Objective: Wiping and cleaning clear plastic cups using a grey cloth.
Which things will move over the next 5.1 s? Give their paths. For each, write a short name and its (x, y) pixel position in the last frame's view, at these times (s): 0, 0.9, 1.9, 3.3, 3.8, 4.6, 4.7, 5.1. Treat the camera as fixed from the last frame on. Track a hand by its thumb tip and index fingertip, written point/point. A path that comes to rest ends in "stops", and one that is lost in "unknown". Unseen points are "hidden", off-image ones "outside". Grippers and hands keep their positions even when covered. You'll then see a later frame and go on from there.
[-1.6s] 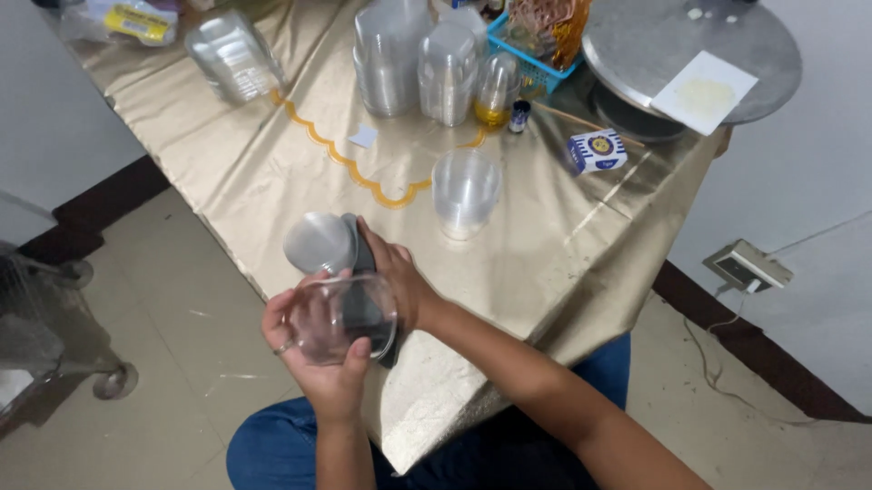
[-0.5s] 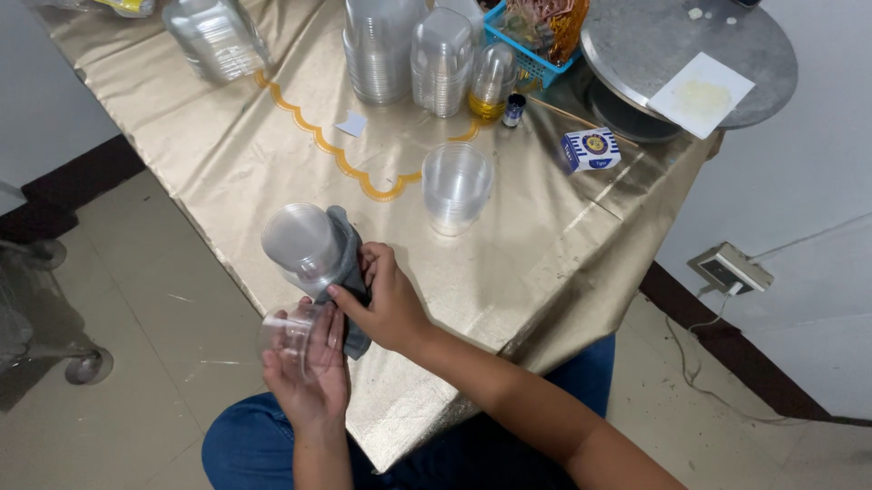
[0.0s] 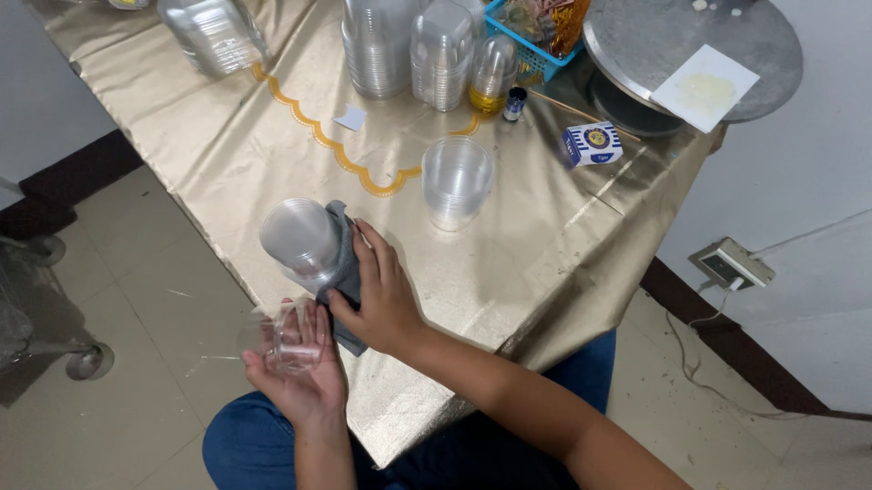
clear plastic cup: (282, 339) (293, 332) (411, 267) (426, 254) (422, 259) (421, 263) (420, 265) (426, 249)
grey cloth: (345, 279) (354, 277) (440, 305) (440, 280) (432, 297) (428, 295) (427, 298) (445, 284)
left hand: (243, 351)/(270, 314) (259, 339)/(279, 311) (447, 293)/(395, 238) (442, 286)/(408, 226) (441, 278)/(405, 224) (441, 283)/(404, 226) (439, 281)/(403, 225) (424, 265)/(391, 227)
right hand: (329, 293)/(358, 227) (364, 283)/(372, 252) (470, 274)/(442, 254) (460, 263)/(435, 246) (434, 282)/(437, 260) (431, 288)/(434, 268) (427, 294)/(429, 271) (512, 243)/(444, 241)

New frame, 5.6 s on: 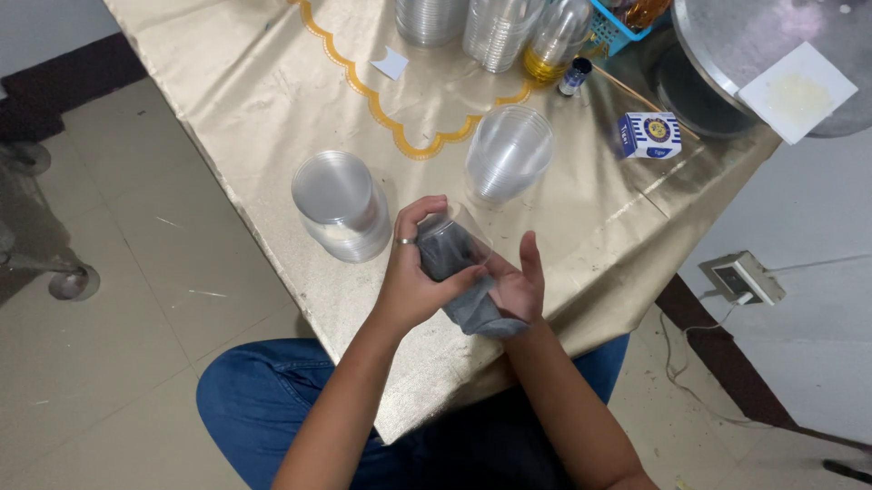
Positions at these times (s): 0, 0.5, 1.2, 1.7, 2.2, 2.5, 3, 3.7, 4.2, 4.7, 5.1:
clear plastic cup: (451, 242) (455, 242) (453, 244) (460, 243) (464, 241) (473, 241) (471, 242) (465, 243) (479, 234) stops
grey cloth: (465, 279) (480, 276) (478, 276) (485, 275) (489, 275) (491, 270) (483, 274) (485, 274) (493, 268) stops
left hand: (477, 267)/(438, 202) (482, 268)/(444, 213) (480, 260)/(438, 213) (484, 260)/(443, 209) (483, 268)/(450, 210) (474, 265)/(448, 189) (487, 282)/(460, 208) (487, 269)/(459, 210) (485, 264)/(462, 198) (480, 262)/(460, 199) (490, 271)/(463, 205)
right hand: (534, 234)/(452, 235) (554, 232)/(459, 220) (542, 240)/(459, 226) (551, 233)/(463, 222) (557, 235)/(468, 219) (556, 245)/(471, 222) (541, 254)/(461, 228) (550, 246)/(464, 226) (564, 241)/(483, 218) (549, 244)/(477, 220) (558, 241)/(484, 218)

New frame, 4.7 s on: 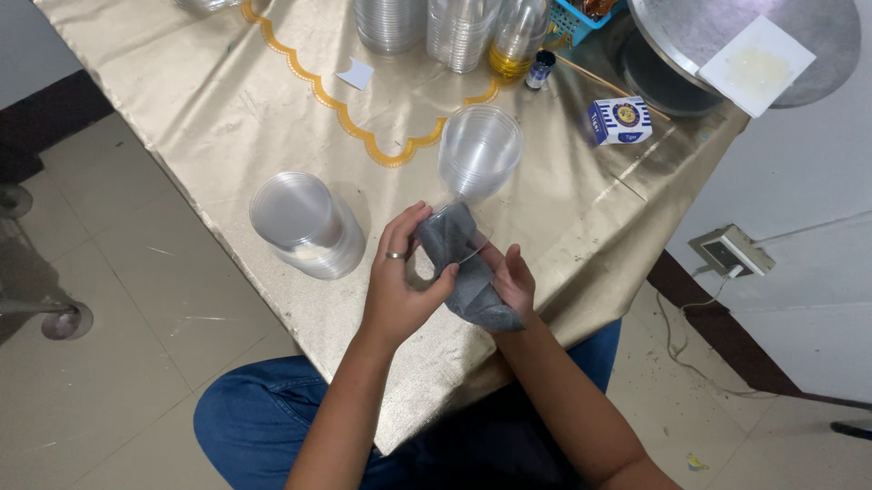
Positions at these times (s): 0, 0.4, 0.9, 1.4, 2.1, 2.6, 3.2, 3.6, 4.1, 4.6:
left hand: (453, 267)/(427, 207) (465, 276)/(431, 213) (463, 274)/(423, 225) (462, 271)/(420, 219) (464, 271)/(419, 223) (460, 272)/(412, 223) (463, 270)/(414, 211) stops
right hand: (523, 243)/(452, 225) (532, 239)/(459, 222) (508, 243)/(450, 228) (506, 246)/(448, 227) (510, 248)/(448, 234) (496, 239)/(434, 234) (506, 238)/(442, 237) (537, 226)/(458, 225) (531, 227)/(458, 226) (510, 236)/(441, 231)

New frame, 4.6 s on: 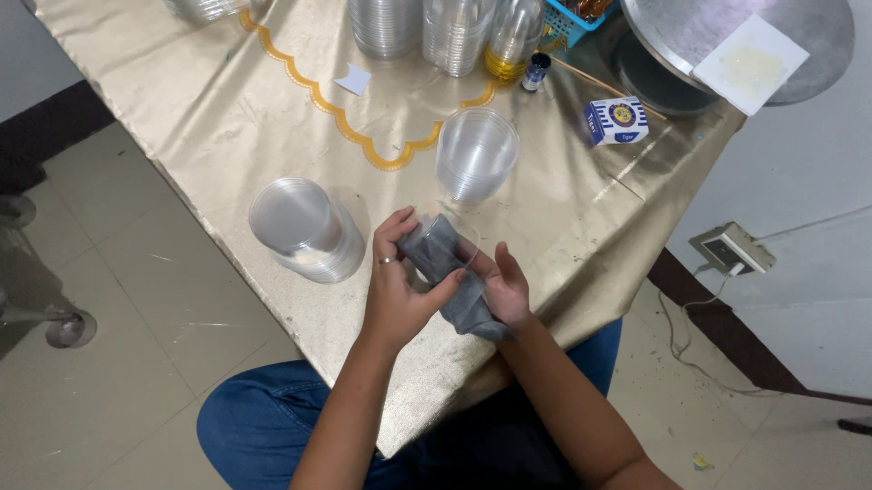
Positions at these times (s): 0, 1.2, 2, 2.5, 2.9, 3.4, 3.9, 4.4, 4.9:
clear plastic cup: (436, 250) (440, 247) (440, 248) (450, 244) stops
grey cloth: (455, 282) (470, 281) (470, 282) (480, 275) stops
left hand: (462, 274)/(412, 220) (465, 278)/(430, 217) stops
right hand: (508, 239)/(440, 235) (529, 233)/(444, 230) (531, 234)/(446, 228) (548, 229)/(453, 220) (551, 229)/(457, 218) (541, 232)/(449, 223) (543, 233)/(452, 223) stops

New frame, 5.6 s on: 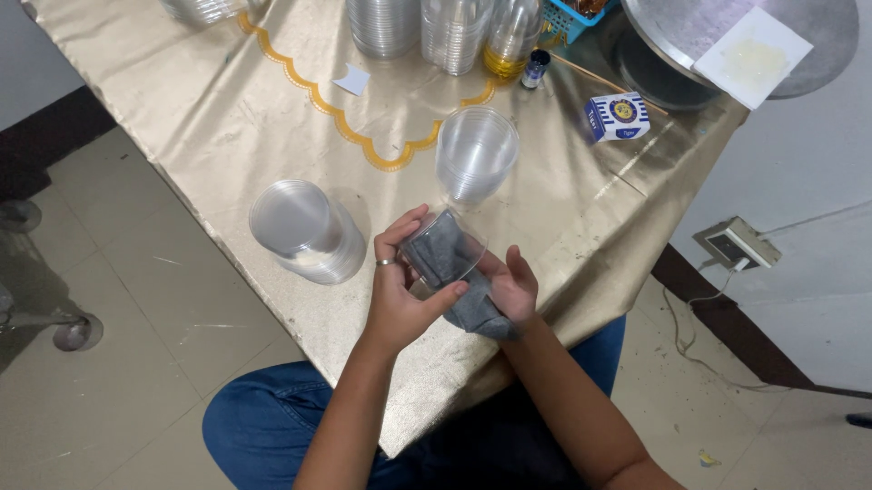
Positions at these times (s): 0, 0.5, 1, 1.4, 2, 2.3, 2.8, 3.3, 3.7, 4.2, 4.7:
clear plastic cup: (441, 250) (448, 255) (449, 250) (443, 261) (442, 255) (439, 246) (454, 245) (457, 246) (456, 248) (437, 254) (464, 244)
grey cloth: (461, 276) (477, 283) (481, 282) (453, 287) (467, 286) (470, 283) (475, 283) (475, 282) (467, 282) (464, 289) (478, 279)
left hand: (467, 288)/(418, 223) (469, 292)/(423, 229) (466, 287)/(422, 221) (461, 300)/(428, 224) (455, 271)/(425, 229) (454, 271)/(405, 217) (459, 278)/(415, 216) (440, 275)/(424, 226) (427, 272)/(421, 231) (445, 268)/(396, 218) (440, 263)/(402, 216)
right hand: (519, 243)/(448, 235) (532, 233)/(444, 234) (535, 236)/(454, 235) (495, 254)/(439, 240) (540, 239)/(453, 236) (544, 236)/(452, 232) (548, 237)/(457, 229) (546, 236)/(462, 231) (539, 239)/(455, 232) (537, 254)/(451, 244) (555, 242)/(471, 231)

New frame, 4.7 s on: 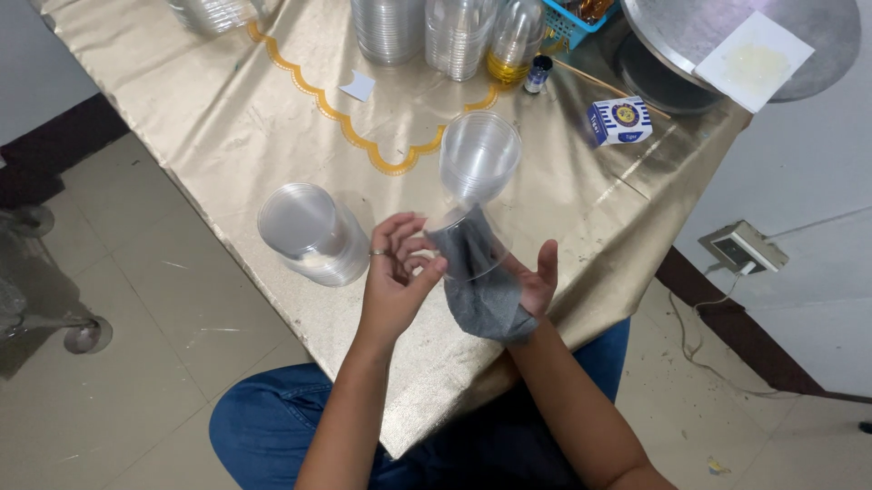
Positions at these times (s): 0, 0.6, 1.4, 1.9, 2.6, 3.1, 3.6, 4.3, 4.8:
clear plastic cup: (466, 244) (453, 256) (469, 244) (449, 253) (464, 237) (452, 246) (461, 241) (444, 253) (461, 235)
left hand: (442, 262)/(404, 216) (440, 283)/(420, 225) (435, 260)/(425, 225) (430, 260)/(414, 231) (432, 251)/(426, 224) (444, 259)/(424, 220) (443, 260)/(411, 211) (444, 266)/(418, 226) (431, 257)/(423, 225)
right hand: (556, 243)/(473, 232) (534, 254)/(457, 238) (557, 243)/(469, 231) (525, 253)/(457, 240) (543, 240)/(465, 226) (534, 245)/(460, 239) (547, 241)/(465, 233) (537, 250)/(453, 244) (543, 245)/(461, 228)

